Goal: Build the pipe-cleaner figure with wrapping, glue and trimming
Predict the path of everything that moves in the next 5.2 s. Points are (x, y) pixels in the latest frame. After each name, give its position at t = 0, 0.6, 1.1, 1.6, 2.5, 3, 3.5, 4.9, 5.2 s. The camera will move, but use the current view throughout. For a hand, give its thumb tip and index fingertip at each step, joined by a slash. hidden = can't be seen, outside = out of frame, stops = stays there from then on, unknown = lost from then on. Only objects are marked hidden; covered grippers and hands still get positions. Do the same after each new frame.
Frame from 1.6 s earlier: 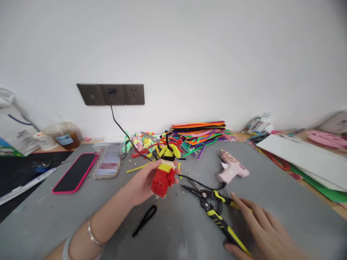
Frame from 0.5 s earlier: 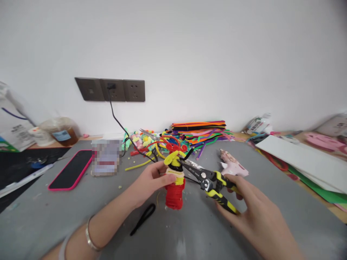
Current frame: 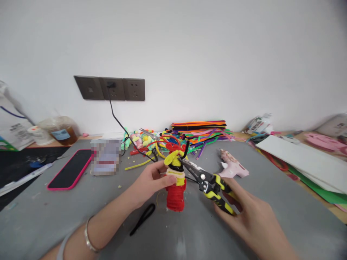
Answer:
red and yellow pipe-cleaner figure: (176, 180) (169, 167) (169, 171) (162, 173) (168, 162) (166, 155) stops
black and yellow pliers: (213, 188) (223, 183) (218, 187) (214, 178) stops
left hand: (180, 178)/(179, 172) (175, 164)/(175, 163) (171, 163)/(178, 165) (160, 165)/(176, 171) (170, 160)/(171, 158) (166, 160)/(164, 153) (153, 154)/(148, 136) (146, 154)/(150, 145) (145, 152)/(148, 144)
right hand: (216, 200)/(216, 183) (214, 191)/(221, 185) (210, 191)/(224, 184) (214, 184)/(221, 181) (184, 139)/(183, 139) (163, 173)/(160, 167) (168, 163)/(167, 158) (171, 162)/(173, 149) (171, 161)/(172, 149)

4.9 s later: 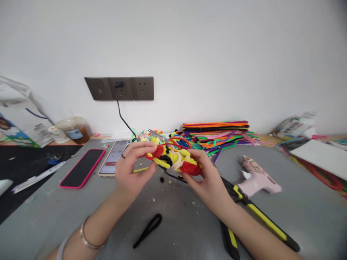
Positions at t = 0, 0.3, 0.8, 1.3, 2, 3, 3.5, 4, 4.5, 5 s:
red and yellow pipe-cleaner figure: (176, 159) (174, 159) (173, 160) (170, 167) (166, 168) (173, 169) stops
long black pipe cleaner: (148, 230) (148, 230) (148, 230) (148, 230) (152, 239) (189, 160) (191, 158) (188, 158) (189, 164) (187, 167)
left hand: (152, 159)/(156, 150) (152, 157)/(154, 148) (154, 158)/(157, 149) (157, 160)/(157, 148) (156, 158)/(153, 152) (160, 157)/(168, 149) (161, 158)/(168, 147) (160, 158)/(166, 149) (160, 157)/(165, 149) (164, 163)/(171, 151)
right hand: (181, 169)/(183, 154) (180, 168)/(182, 155) (178, 169)/(178, 152) (171, 178)/(185, 164) (156, 227)/(160, 230) (187, 159)/(188, 157) (191, 157)/(194, 157) (188, 160)/(190, 158) (183, 165)/(193, 165) (179, 167)/(183, 169)

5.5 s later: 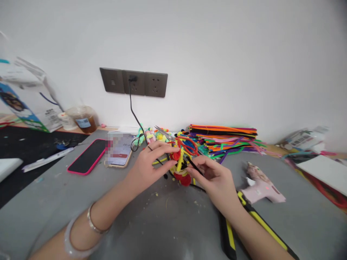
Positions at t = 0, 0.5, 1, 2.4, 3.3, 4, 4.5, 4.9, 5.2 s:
red and yellow pipe-cleaner figure: (181, 168) (177, 169) (176, 170) (183, 166) (185, 167) (182, 168) (183, 169) (190, 176) (192, 177)
long black pipe cleaner: (194, 165) (195, 164) (192, 165) (189, 170) (189, 171) (190, 170) (189, 163) (214, 161) (215, 176)
left hand: (174, 159)/(179, 151) (171, 156)/(177, 151) (172, 157)/(178, 153) (169, 163)/(176, 153) (172, 167)/(184, 151) (175, 167)/(181, 153) (178, 164)/(177, 149) (183, 170)/(185, 154) (181, 169)/(184, 153)
right hand: (187, 167)/(190, 170) (187, 168)/(190, 169) (184, 170)/(187, 171) (183, 171)/(187, 172) (184, 172)/(190, 174) (183, 172)/(190, 172) (191, 166)/(191, 167) (203, 160)/(206, 164) (202, 170)/(209, 176)

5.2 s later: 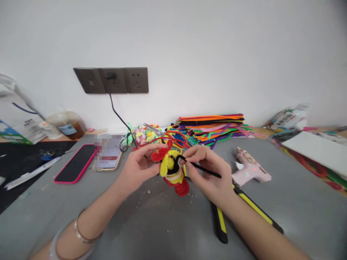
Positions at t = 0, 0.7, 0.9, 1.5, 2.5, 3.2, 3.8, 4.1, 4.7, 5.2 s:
red and yellow pipe-cleaner figure: (173, 172) (174, 175) (175, 177) (180, 194) (179, 187) (174, 182) (178, 191) stops
long black pipe cleaner: (198, 167) (199, 167) (201, 165) (203, 171) (197, 159) (192, 146) (179, 163) (175, 162) (172, 166) (173, 163)
left hand: (166, 165)/(167, 148) (167, 166)/(168, 150) (166, 167)/(167, 150) (171, 175)/(173, 158) (172, 172)/(172, 155) (170, 166)/(172, 154) (168, 160)/(169, 162) (168, 158)/(169, 160) (168, 166)/(179, 154) (173, 168)/(174, 157)
right hand: (187, 162)/(192, 168) (186, 165)/(184, 169) (188, 161)/(186, 166) (183, 168)/(184, 174) (185, 160)/(185, 165) (188, 146)/(189, 144) (170, 165)/(175, 164) (179, 159)/(177, 161) (168, 167)/(174, 170) (174, 159)/(178, 163)

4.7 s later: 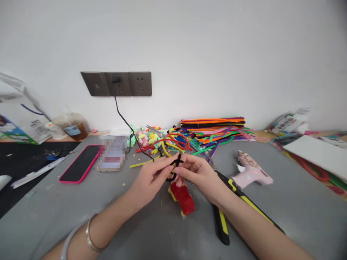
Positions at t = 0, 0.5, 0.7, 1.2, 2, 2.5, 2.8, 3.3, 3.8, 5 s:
long black pipe cleaner: (175, 167) (177, 164) (176, 162) (171, 163) (171, 169) (174, 177) (171, 173) (181, 163) (186, 167) (182, 160)
left hand: (172, 167)/(181, 156) (176, 169)/(177, 159) (176, 166)/(168, 161) (166, 156)/(164, 152) (172, 160)/(164, 158) (174, 166)/(161, 166) (174, 165)/(161, 165) (183, 172)/(172, 170) (182, 171)/(169, 170) (182, 173)/(173, 170)
right hand: (172, 168)/(177, 171) (178, 161)/(181, 164) (177, 161)/(183, 163) (173, 166)/(179, 169) (172, 184)/(182, 182) (169, 195)/(175, 190) (173, 182)/(176, 180) (187, 153)/(189, 161) (186, 152)/(190, 165) (180, 158)/(190, 162)

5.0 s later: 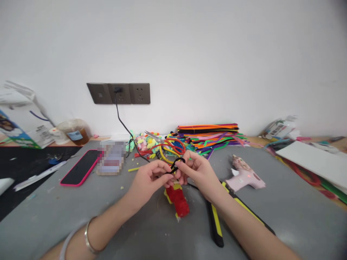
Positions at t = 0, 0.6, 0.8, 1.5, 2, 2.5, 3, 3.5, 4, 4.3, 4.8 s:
black and yellow pliers: (221, 194) (221, 194) (221, 194) (221, 194) (221, 194) (221, 194) (216, 198) (270, 223) outside outside (226, 253)
long black pipe cleaner: (177, 163) (174, 164) (173, 164) (174, 165) (172, 163) (169, 158) (173, 162) (174, 164) (176, 167) (179, 172) (179, 172)
left hand: (177, 175)/(169, 173) (171, 172)/(166, 171) (170, 171)/(165, 168) (168, 171)/(166, 177) (164, 169)/(163, 174) (167, 166)/(165, 167) (169, 170)/(171, 171) (174, 174)/(173, 176) (176, 176)/(178, 181) (177, 180)/(176, 192) (176, 180)/(177, 193)
right hand: (174, 160)/(185, 166) (172, 164)/(184, 168) (172, 164)/(183, 169) (179, 162)/(181, 161) (177, 160)/(176, 158) (208, 216)/(225, 195) (222, 216)/(219, 191) (336, 258)/(257, 223) outside/(207, 243) outside/(195, 235) outside/(197, 234)

